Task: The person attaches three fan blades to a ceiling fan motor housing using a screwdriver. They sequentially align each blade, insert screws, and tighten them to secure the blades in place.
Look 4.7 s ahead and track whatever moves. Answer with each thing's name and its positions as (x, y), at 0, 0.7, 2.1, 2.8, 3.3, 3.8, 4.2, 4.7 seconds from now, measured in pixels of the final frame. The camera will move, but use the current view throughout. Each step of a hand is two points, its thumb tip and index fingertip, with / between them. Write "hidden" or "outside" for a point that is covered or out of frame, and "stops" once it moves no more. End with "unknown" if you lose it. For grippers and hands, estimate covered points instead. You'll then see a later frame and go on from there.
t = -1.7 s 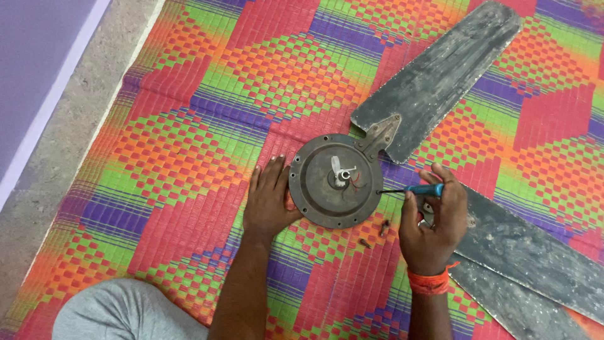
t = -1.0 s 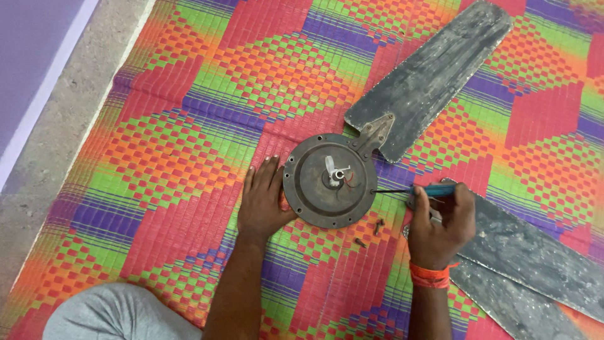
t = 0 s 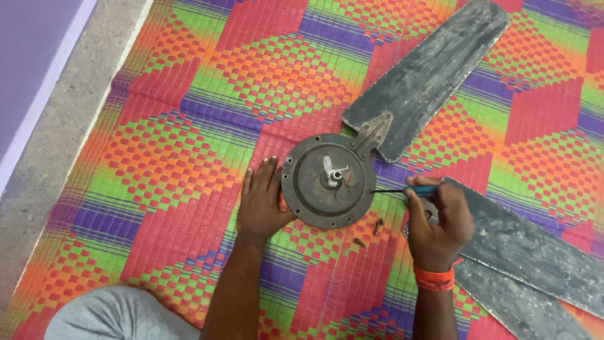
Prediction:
right hand: (408, 189)/(426, 182) (398, 189)/(414, 184) (391, 186)/(405, 188) (409, 187)/(444, 182) (401, 193)/(430, 168) (399, 194)/(422, 175) (404, 192)/(444, 173) (397, 186)/(402, 190)

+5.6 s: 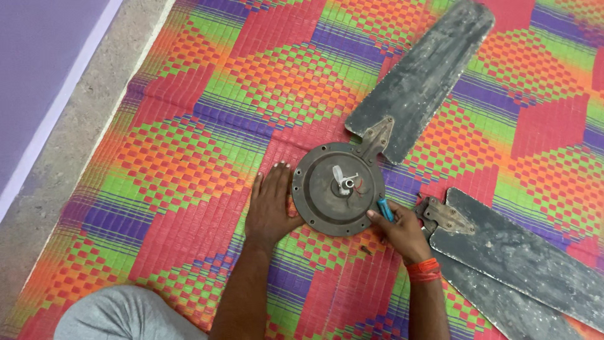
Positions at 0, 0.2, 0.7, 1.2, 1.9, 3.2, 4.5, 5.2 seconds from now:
blue-handled screwdriver: (386, 211) (394, 206) (393, 210) (398, 204) (417, 205) (438, 210) (439, 209) (402, 206)
left hand: (312, 214)/(286, 167) (312, 214)/(288, 166) (312, 216)/(288, 167) (312, 214)/(288, 170) (310, 213)/(289, 173) (303, 203)/(287, 171) stops
right hand: (369, 214)/(371, 216) (379, 205)/(379, 209) (379, 207)/(377, 212) (388, 200)/(383, 209) (401, 198)/(401, 197) (417, 213)/(435, 195) (426, 204)/(427, 199) (399, 207)/(398, 187)

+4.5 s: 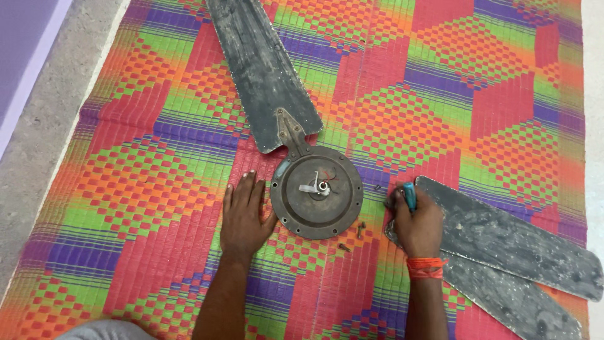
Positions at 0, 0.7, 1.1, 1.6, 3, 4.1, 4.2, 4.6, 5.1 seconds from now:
blue-handled screwdriver: (411, 198) (376, 199) (383, 198) (420, 200) (396, 200) (460, 211) (457, 209) (424, 204) (403, 207)
worn dark grey fan blade: (498, 238) (498, 238) (498, 238) (498, 238) (498, 238) (498, 238) (498, 238) (509, 236) (490, 224)
right hand: (398, 195)/(399, 190) (374, 201)/(370, 181) (380, 201)/(376, 189) (407, 200)/(406, 195) (389, 201)/(394, 197) (439, 208)/(451, 217) (430, 210)/(446, 210) (402, 211)/(417, 193) (392, 205)/(394, 188)

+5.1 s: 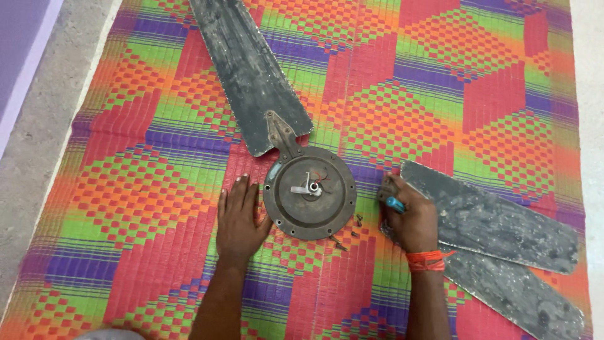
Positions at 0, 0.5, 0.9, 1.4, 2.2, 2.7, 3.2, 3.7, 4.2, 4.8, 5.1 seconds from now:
blue-handled screwdriver: (396, 205) (366, 214) (366, 214) (369, 210) (372, 210) (370, 213) (371, 218) (497, 238) (446, 264) (433, 253) (441, 247)
worn dark grey fan blade: (479, 218) (450, 215) (453, 216) (453, 213) (454, 212) (456, 212) (456, 215) (455, 211) (451, 209) (455, 210) (465, 202)
right hand: (385, 203)/(386, 186) (358, 213)/(362, 210) (362, 213)/(368, 215) (358, 212)/(362, 202) (364, 209)/(370, 209) (364, 211)/(373, 214) (363, 215)/(369, 213) (496, 217)/(479, 218) (469, 251)/(458, 248) (439, 233)/(447, 237) (447, 228)/(457, 234)

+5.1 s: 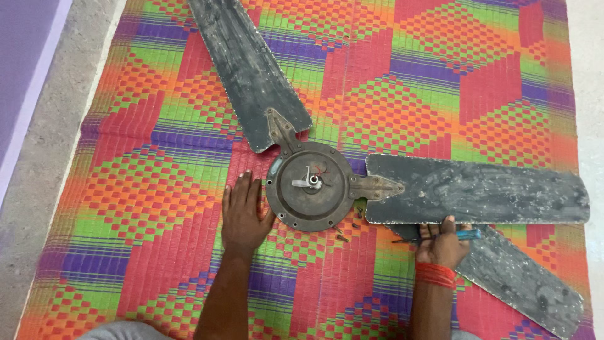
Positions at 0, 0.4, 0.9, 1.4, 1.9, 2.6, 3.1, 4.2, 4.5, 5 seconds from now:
blue-handled screwdriver: (444, 237) (443, 230) (453, 237) (387, 207) (392, 207) (390, 206) (390, 212) (363, 257) (354, 255) (354, 253)
worn dark grey fan blade: (466, 192) (454, 186) (453, 184) (453, 184) (453, 185) (452, 184) stops
right hand: (449, 218)/(459, 223) (444, 211)/(455, 214) (452, 213)/(462, 212) (377, 200)/(382, 191) (378, 196)/(384, 194) (376, 195)/(381, 191) (373, 208)/(379, 212) (360, 260)/(355, 235) (350, 260)/(345, 251) (352, 258)/(342, 242)

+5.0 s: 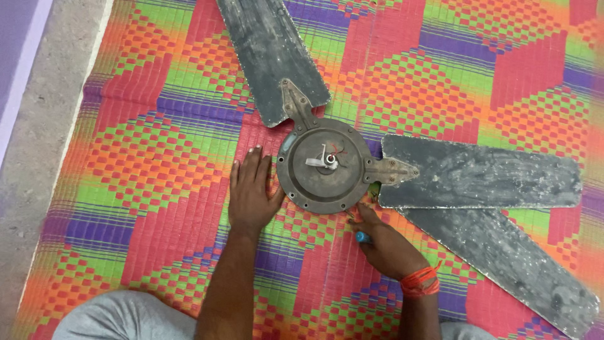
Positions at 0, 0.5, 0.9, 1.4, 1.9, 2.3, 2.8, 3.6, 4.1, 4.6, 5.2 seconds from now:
blue-handled screwdriver: (364, 238) (366, 240) (372, 293) stops
small rusty screw: hidden hidden (377, 196) (378, 181) (369, 180) stops
right hand: (360, 243)/(350, 225) (362, 250)/(358, 232) (378, 202)/(385, 184) (381, 182)/(382, 177) (371, 181)/(373, 179) (367, 181)/(373, 179) (367, 180)/(373, 180) (367, 181)/(377, 181) (388, 189)/(392, 181) (346, 259)/(344, 215) (349, 256)/(347, 217)

